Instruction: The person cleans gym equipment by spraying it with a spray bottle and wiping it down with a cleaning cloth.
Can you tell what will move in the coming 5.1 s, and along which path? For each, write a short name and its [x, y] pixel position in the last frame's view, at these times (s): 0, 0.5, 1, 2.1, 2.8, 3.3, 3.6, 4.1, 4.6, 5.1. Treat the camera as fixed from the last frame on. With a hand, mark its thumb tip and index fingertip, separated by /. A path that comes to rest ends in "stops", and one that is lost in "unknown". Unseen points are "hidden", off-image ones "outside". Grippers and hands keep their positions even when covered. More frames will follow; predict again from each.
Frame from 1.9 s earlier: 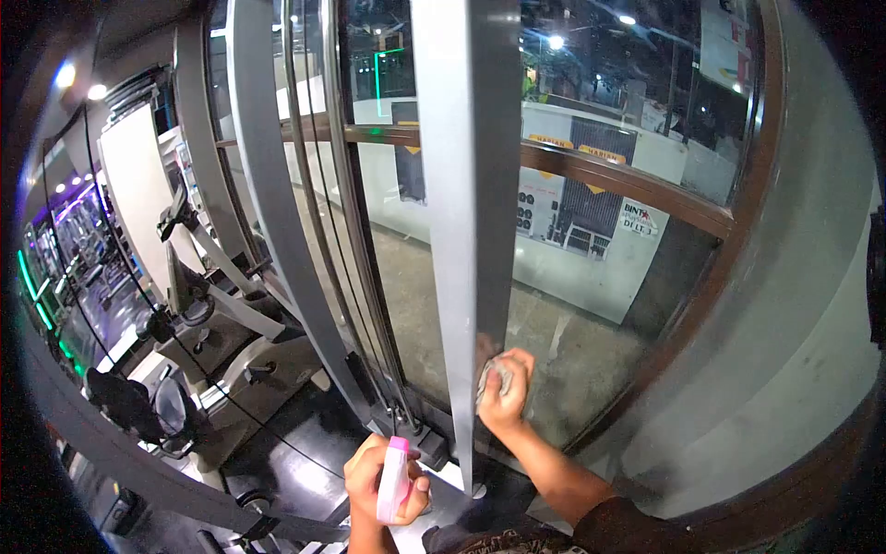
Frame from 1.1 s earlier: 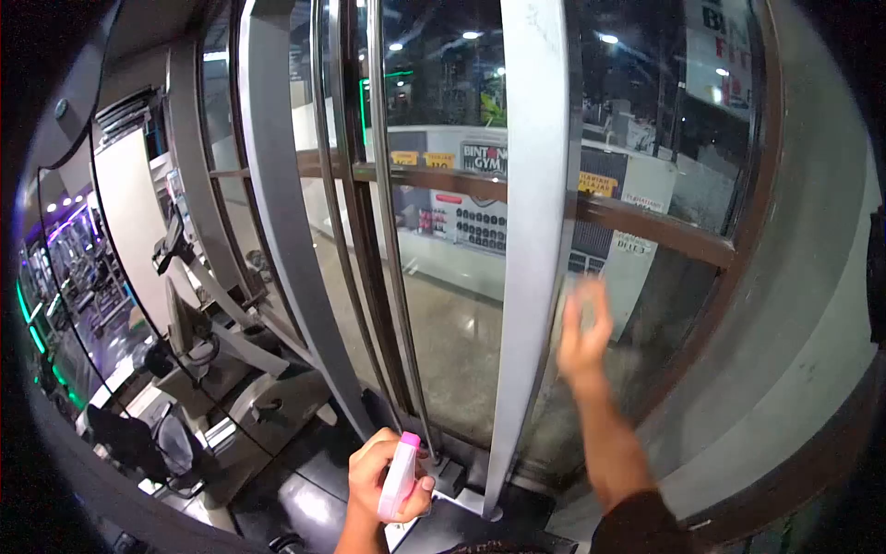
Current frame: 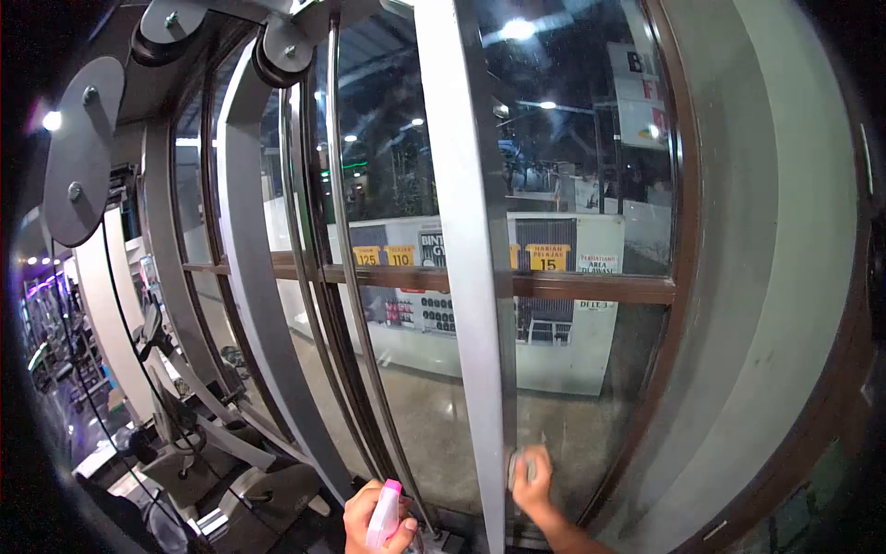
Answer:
clear spray bottle with pink nozzle: [386, 517] [416, 531] [448, 521] [456, 523] [432, 529] [410, 544] [414, 540] outside outside outside
off-white cleaning cloth: [521, 470] [523, 324] [523, 453] [525, 431] [527, 381] [528, 281] [525, 337] [526, 451] [525, 466] [535, 401]
left hand: [417, 520]/[400, 485] [452, 526]/[428, 491] [477, 513]/[453, 483] [481, 514]/[455, 487] [459, 519]/[434, 500] [438, 533]/[419, 528] [448, 536]/[425, 522] outside/[431, 544] outside outside
right hand: [519, 459]/[523, 459] [518, 310]/[521, 309] [517, 455]/[525, 449] [516, 425]/[524, 421] [513, 383]/[529, 373] [514, 266]/[530, 261] [514, 330]/[525, 321] [523, 441]/[531, 434] [524, 457]/[527, 456] [521, 415]/[532, 403]

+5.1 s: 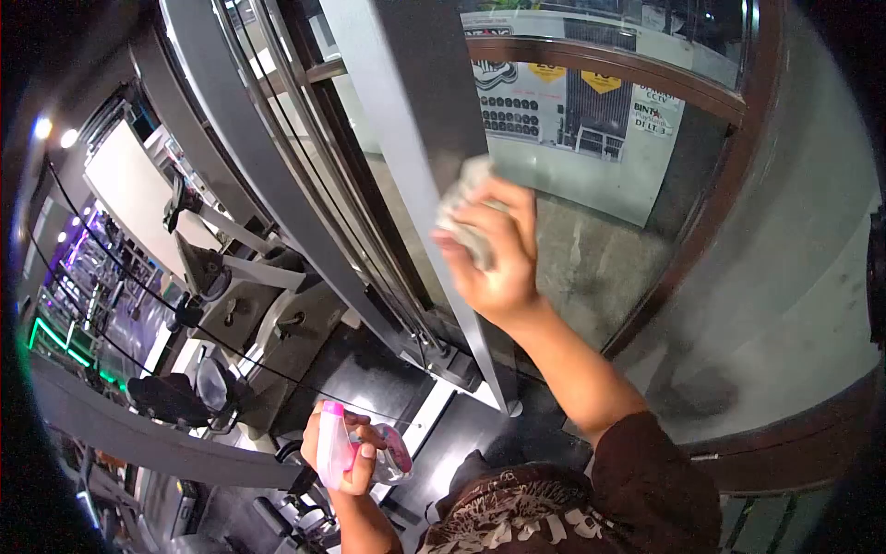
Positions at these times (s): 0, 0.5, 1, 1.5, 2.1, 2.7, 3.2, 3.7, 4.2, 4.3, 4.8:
clear spray bottle with pink nozzle: [341, 446] [347, 442] [364, 433] [470, 424] [455, 446] [376, 478] [380, 475] [436, 472] [456, 498] [462, 492] [456, 489]
off-white cleaning cloth: [467, 211] [494, 351] [501, 310] [546, 351] [550, 442] [457, 303] [473, 357] [485, 361] [494, 398] stops
left hand: [366, 443]/[352, 424] [374, 443]/[356, 418] [393, 430]/[378, 409] [482, 430]/[475, 419] [465, 454]/[461, 443] [386, 482]/[381, 476] [392, 476]/[389, 470] [445, 474]/[441, 467] [462, 497]/[459, 492] [466, 492]/[463, 486] [459, 488]/[456, 483]
right hand: [442, 231]/[458, 213] [484, 366]/[477, 361] [490, 313]/[502, 305] [556, 328]/[557, 330] [559, 428]/[564, 428] [463, 332]/[440, 312] [473, 362]/[464, 357] [485, 373]/[472, 368] [496, 406]/[490, 400] stops

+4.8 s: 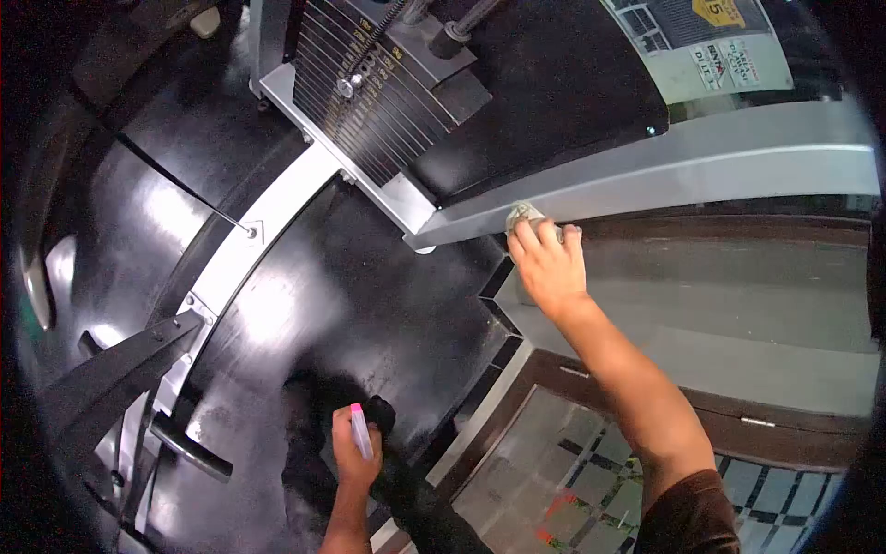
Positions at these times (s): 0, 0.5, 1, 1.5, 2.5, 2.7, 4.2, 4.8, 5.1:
clear spray bottle with pink nozzle: [361, 432] [364, 430] [365, 430] [366, 428] [716, 345] [742, 320] [581, 478] [554, 470] [561, 403]
off-white cleaning cloth: [529, 222] [557, 198] [753, 160] [504, 269] [577, 340] [727, 266] [664, 196] [710, 286] [823, 123]
left hand: [369, 429]/[361, 416] [373, 427]/[364, 413] [376, 429]/[365, 415] [377, 428]/[368, 414] [699, 328]/[716, 322] [731, 305]/[739, 300] [580, 441]/[550, 443] [576, 436]/[577, 423] [603, 390]/[601, 378]
right hand: [531, 253]/[521, 231] [562, 231]/[556, 207] [742, 208]/[753, 155] [505, 290]/[500, 265] [593, 342]/[577, 326] [735, 269]/[728, 251] [657, 201]/[668, 196] [709, 328]/[719, 295] [827, 153]/[818, 114]

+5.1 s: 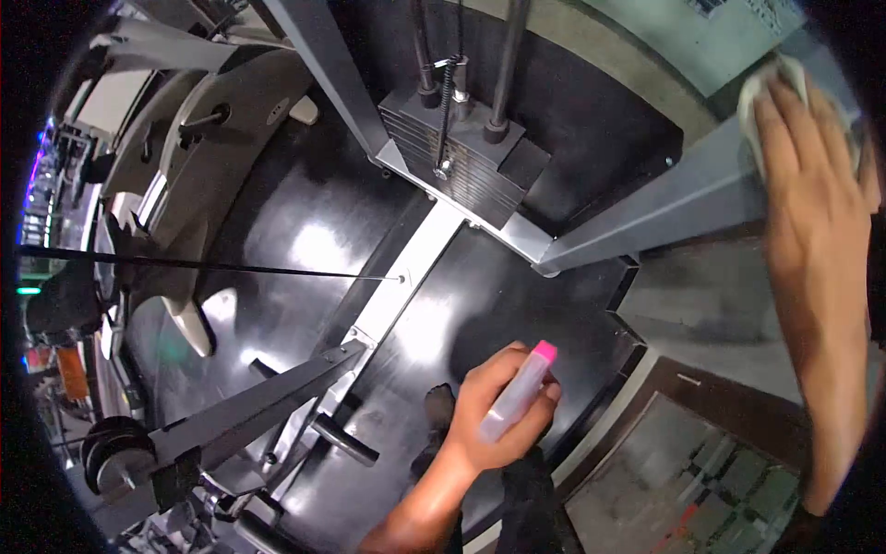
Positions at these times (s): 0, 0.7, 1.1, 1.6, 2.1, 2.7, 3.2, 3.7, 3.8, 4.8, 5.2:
clear spray bottle with pink nozzle: [518, 392] [482, 364] [436, 373] [429, 363] [401, 378] [422, 368] [437, 365] [478, 320] [470, 324] [465, 341] [450, 341]
off-white cleaning cloth: [778, 111] [669, 208] [584, 234] [636, 191] [600, 223] [568, 241] [556, 251] [512, 264] [518, 251] [529, 247] [526, 245]
left hand: [551, 390]/[546, 383] [504, 366]/[494, 361] [459, 371]/[451, 370] [456, 358]/[447, 359] [426, 378]/[419, 374] [445, 363]/[438, 358] [456, 361]/[449, 356] [488, 319]/[484, 314] [482, 322]/[477, 318] [474, 337]/[471, 327] [461, 334]/[455, 327]
right hand: [786, 152]/[772, 100] [611, 197]/[625, 180] [556, 243]/[563, 239] [600, 208]/[611, 187] [567, 226]/[575, 216] [542, 251]/[541, 248] [535, 266]/[532, 262] [513, 248]/[518, 243] [519, 236]/[526, 230] [530, 256]/[528, 244] [524, 255]/[522, 238]

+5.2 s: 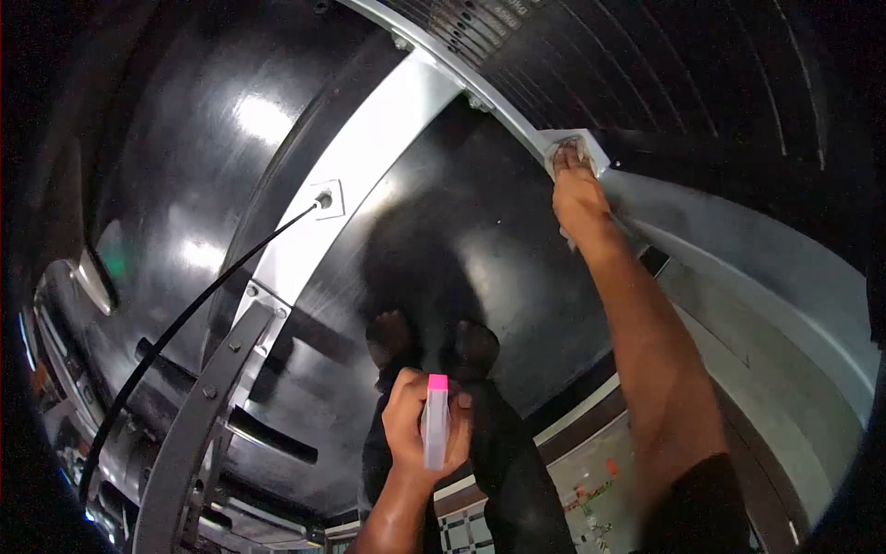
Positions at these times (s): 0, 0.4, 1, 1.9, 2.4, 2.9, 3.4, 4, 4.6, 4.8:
clear spray bottle with pink nozzle: [436, 422] [459, 430] [468, 424] [394, 399] [378, 396] [379, 393] [371, 399] [333, 391] [350, 472] [299, 455]
off-white cleaning cloth: [568, 163] [569, 182] [570, 179] [539, 221] [405, 85] [400, 61] [414, 79] [390, 148] [292, 244] [317, 268]
left hand: [457, 396]/[448, 391] [485, 399]/[477, 391] [495, 394]/[489, 385] [418, 372]/[408, 373] [396, 370]/[392, 364] [399, 357]/[392, 358] [391, 366]/[384, 356] [349, 363]/[343, 364] [365, 456]/[359, 454] [309, 432]/[307, 432]
right hand: [562, 180]/[563, 148] [568, 173]/[568, 157] [573, 180]/[571, 159] [545, 225]/[540, 201] [421, 108]/[413, 69] [395, 84]/[386, 62] [391, 112]/[393, 84] [398, 184]/[378, 168] [296, 266]/[277, 245] [286, 288]/[274, 270]

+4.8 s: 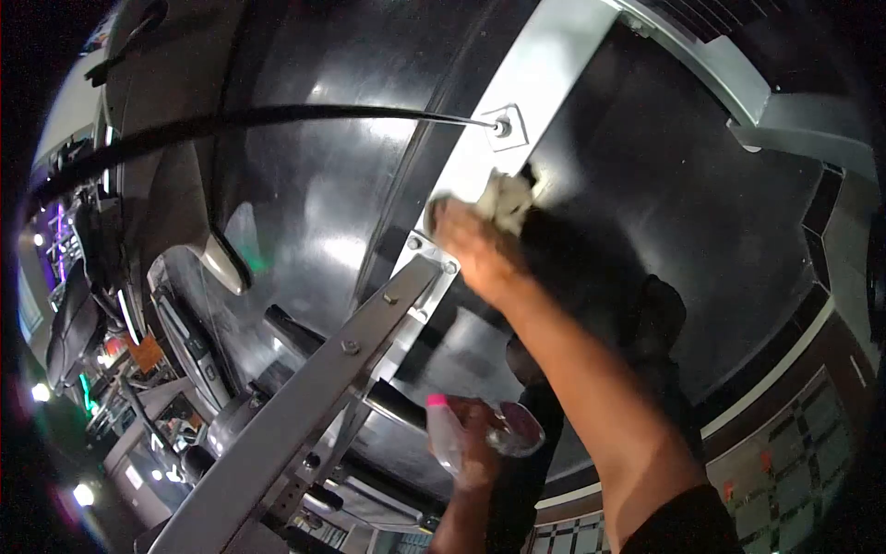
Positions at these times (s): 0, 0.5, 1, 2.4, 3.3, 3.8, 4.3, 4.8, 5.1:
clear spray bottle with pink nozzle: [457, 434] [457, 429] [452, 430] outside hidden hidden hidden hidden hidden
off-white cleaning cloth: [496, 208] [459, 251] [448, 235] [697, 511] hidden hidden hidden hidden hidden
left hand: [476, 405]/[473, 406] [474, 406]/[470, 405] [468, 401]/[463, 400] outside unknown
right hand: [458, 232]/[443, 213] [464, 275]/[449, 260] [448, 268]/[434, 258] [744, 477]/[714, 472] unknown

